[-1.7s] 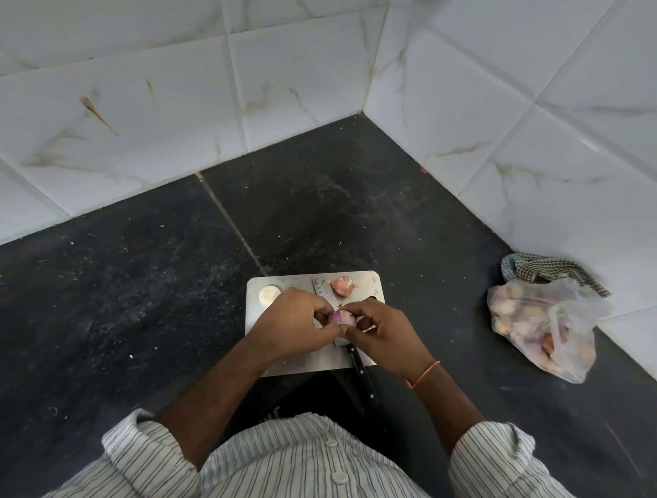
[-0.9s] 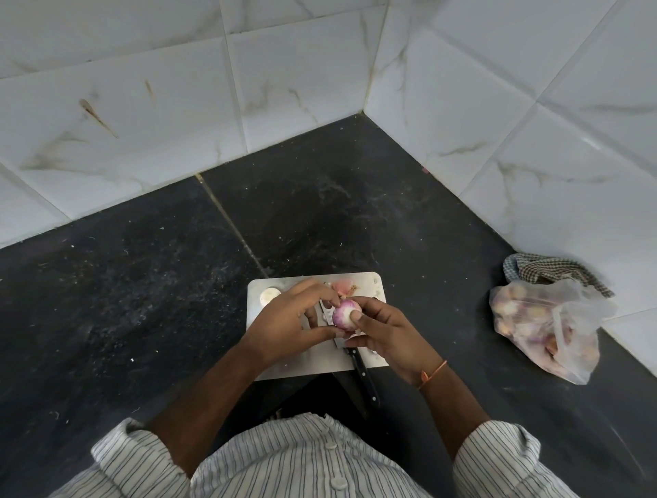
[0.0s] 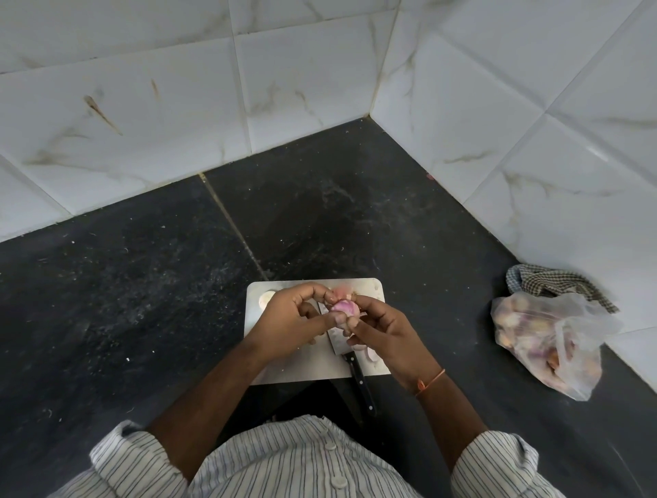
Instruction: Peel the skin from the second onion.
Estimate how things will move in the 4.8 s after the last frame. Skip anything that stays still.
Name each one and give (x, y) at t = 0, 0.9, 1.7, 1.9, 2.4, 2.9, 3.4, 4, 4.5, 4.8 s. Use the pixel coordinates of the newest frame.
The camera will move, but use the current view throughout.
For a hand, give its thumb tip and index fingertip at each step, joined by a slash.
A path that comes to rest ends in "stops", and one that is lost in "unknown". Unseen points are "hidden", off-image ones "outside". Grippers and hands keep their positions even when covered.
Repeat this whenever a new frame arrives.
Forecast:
small pink onion: (345, 309) (348, 315) (347, 306) (346, 303) (318, 306) (311, 329) (330, 337) (352, 323) (392, 308) (401, 307)
purple onion skin: hidden hidden hidden hidden hidden hidden hidden (339, 322) (353, 315) (372, 313)
left hand: (341, 315)/(335, 301) (340, 315)/(336, 317) (342, 318)/(341, 301) (340, 317)/(338, 295) (317, 317)/(312, 298) (315, 339)/(305, 328) (329, 351)/(321, 343) (343, 335)/(341, 327) (357, 324)/(354, 321) (370, 320)/(375, 308)
right hand: (350, 318)/(343, 299) (355, 322)/(345, 304) (354, 314)/(347, 292) (354, 317)/(350, 294) (354, 359)/(366, 360) (352, 374)/(364, 372) (334, 352)/(333, 325) (357, 338)/(357, 321) (396, 311)/(385, 306) (402, 312)/(397, 304)

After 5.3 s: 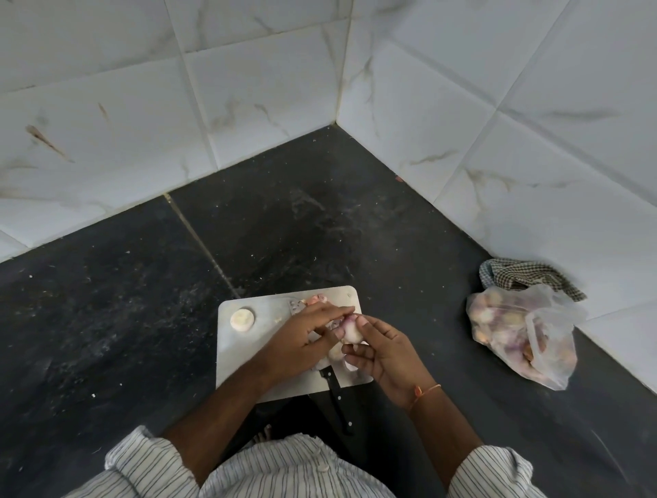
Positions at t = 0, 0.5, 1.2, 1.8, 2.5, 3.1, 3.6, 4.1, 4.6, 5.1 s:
small pink onion: (351, 329) (343, 326) (354, 324) (358, 325) (365, 320) (348, 315) (352, 311) (366, 317) (370, 324) (361, 317)
left hand: (341, 327)/(354, 307) (336, 327)/(342, 307) (340, 319)/(352, 311) (340, 311)/(357, 310) (343, 308)/(354, 304) (336, 305)/(346, 320) (341, 310)/(353, 303) (348, 320)/(367, 312) (366, 313)/(371, 313) (355, 309)/(367, 315)
right hand: (358, 320)/(346, 321) (351, 320)/(341, 318) (359, 313)/(352, 317) (363, 315)/(356, 319) (366, 321)/(366, 306) (364, 327)/(367, 318) (347, 326)/(355, 310) (362, 326)/(367, 306) (364, 328)/(367, 318) (362, 329)/(366, 308)

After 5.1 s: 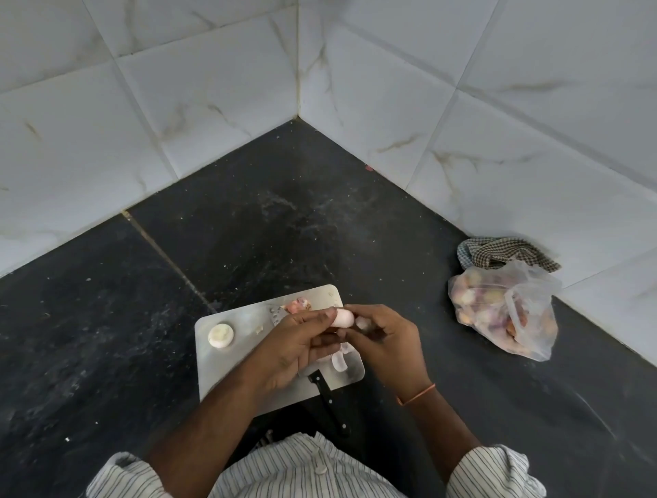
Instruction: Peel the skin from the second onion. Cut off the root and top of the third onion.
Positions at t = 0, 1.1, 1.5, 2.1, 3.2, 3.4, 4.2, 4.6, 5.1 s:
small pink onion: (342, 318) (262, 349) (220, 366) hidden hidden hidden (218, 365) stops
small reddish-brown onion: (297, 306) (297, 306) (297, 306) (297, 309) (276, 343) (267, 348) (278, 354) stops
black-handled kitchen knife: (315, 376) (315, 376) (315, 376) (315, 376) (315, 376) (292, 364) (331, 378) (324, 388) (338, 383)
left hand: (334, 311)/(348, 315) (263, 372)/(254, 337) (215, 388)/(211, 364) (269, 342)/(266, 305) (269, 364)/(275, 330) (265, 362)/(269, 344) (277, 364)/(275, 349) (283, 357)/(278, 339) (281, 359)/(277, 334)
right hand: (344, 331)/(346, 309) (263, 352)/(267, 345) (207, 369)/(224, 364) (295, 335)/(296, 315) (284, 360)/(282, 338) (301, 363)/(305, 354) (333, 395)/(338, 391) (326, 406)/(328, 396) (340, 401)/(341, 392)

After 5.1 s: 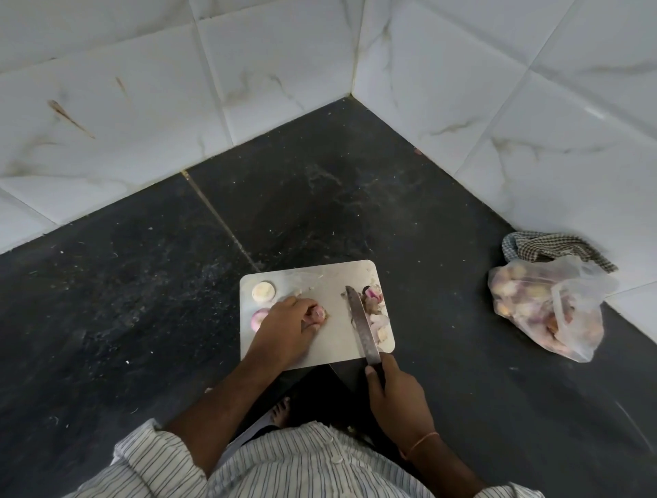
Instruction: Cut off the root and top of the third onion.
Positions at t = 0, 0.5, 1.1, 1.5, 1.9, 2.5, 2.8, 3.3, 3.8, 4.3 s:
black-handled kitchen knife: (371, 350) (357, 354) (353, 357) (345, 362) (341, 361) (344, 358) (352, 353) (350, 354) (342, 358) (334, 337)
left hand: (318, 320)/(315, 298) (321, 334)/(317, 306) (321, 323)/(314, 303) (319, 315)/(315, 315) (317, 315)/(315, 315) (320, 319)/(314, 308) (319, 322)/(322, 304) (324, 317)/(321, 305) (324, 317)/(315, 311) (321, 319)/(315, 313)
right hand: (370, 367)/(371, 359) (356, 375)/(360, 371) (351, 378)/(356, 375) (344, 381)/(351, 391) (339, 378)/(345, 391) (342, 373)/(347, 389) (349, 368)/(352, 381) (348, 368)/(351, 384) (340, 372)/(344, 387) (334, 354)/(336, 360)

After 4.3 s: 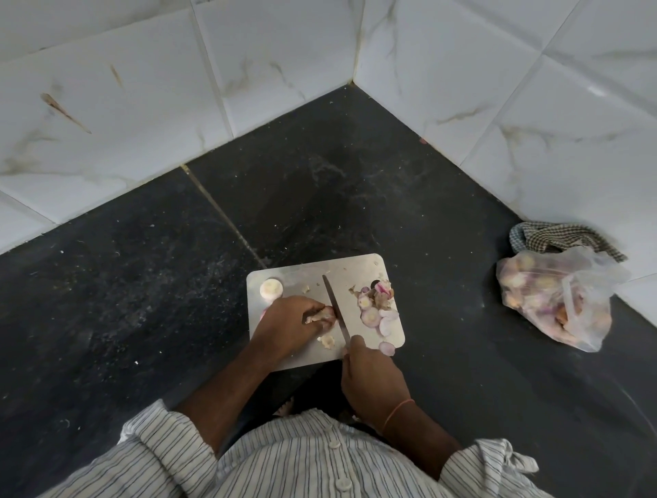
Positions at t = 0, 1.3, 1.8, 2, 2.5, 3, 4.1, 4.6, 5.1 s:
small reddish-brown onion: (324, 316) (325, 317) (324, 317) (326, 316) (328, 301) (333, 307) (331, 304) stops
black-handled kitchen knife: (345, 333) (344, 339) (360, 365) (364, 366) (372, 360) (379, 356) (370, 347) (360, 347) (345, 317)
left hand: (332, 316)/(324, 309) (330, 317)/(325, 303) (331, 317)/(324, 308) (331, 323)/(325, 300) (335, 308)/(328, 288) (334, 318)/(338, 295) (338, 308)/(331, 290) (332, 308)/(328, 291) (333, 308)/(328, 295)
right hand: (347, 351)/(348, 357) (347, 365)/(350, 364) (364, 394)/(366, 391) (374, 396)/(372, 391) (381, 389)/(379, 386) (379, 374)/(384, 386) (367, 363)/(372, 374) (357, 362)/(361, 371) (345, 340)/(348, 339)

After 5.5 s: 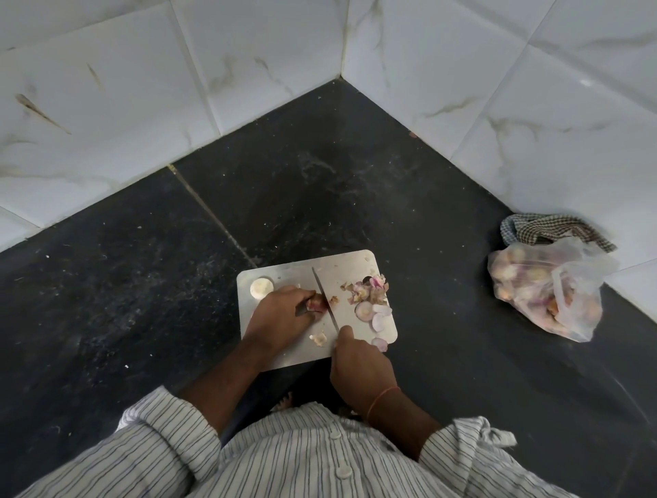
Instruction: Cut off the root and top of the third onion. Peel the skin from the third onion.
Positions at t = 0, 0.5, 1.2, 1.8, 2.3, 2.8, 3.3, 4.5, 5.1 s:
small reddish-brown onion: (315, 304) (314, 303) (318, 307) (317, 289) (321, 285) (330, 296) (341, 292) (389, 277) (405, 269)
black-handled kitchen knife: (335, 323) (341, 345) (345, 352) (355, 346) (360, 342) (359, 343) (364, 346) stops
reddish-brown onion skin: hidden hidden hidden hidden hidden hidden hidden (367, 272) (366, 287)
left hand: (321, 309)/(316, 293) (318, 310)/(314, 290) (325, 318)/(322, 303) (324, 304)/(320, 277) (328, 288)/(323, 274) (338, 313)/(330, 277) (350, 309)/(344, 275) (367, 283)/(372, 286) (361, 293)/(363, 288)
right hand: (341, 349)/(341, 344) (344, 378)/(345, 368) (351, 385)/(351, 376) (359, 375)/(360, 368) (367, 357)/(372, 340) (361, 352)/(371, 318) (346, 293)/(339, 289) (391, 284)/(382, 278) (404, 274)/(407, 262)

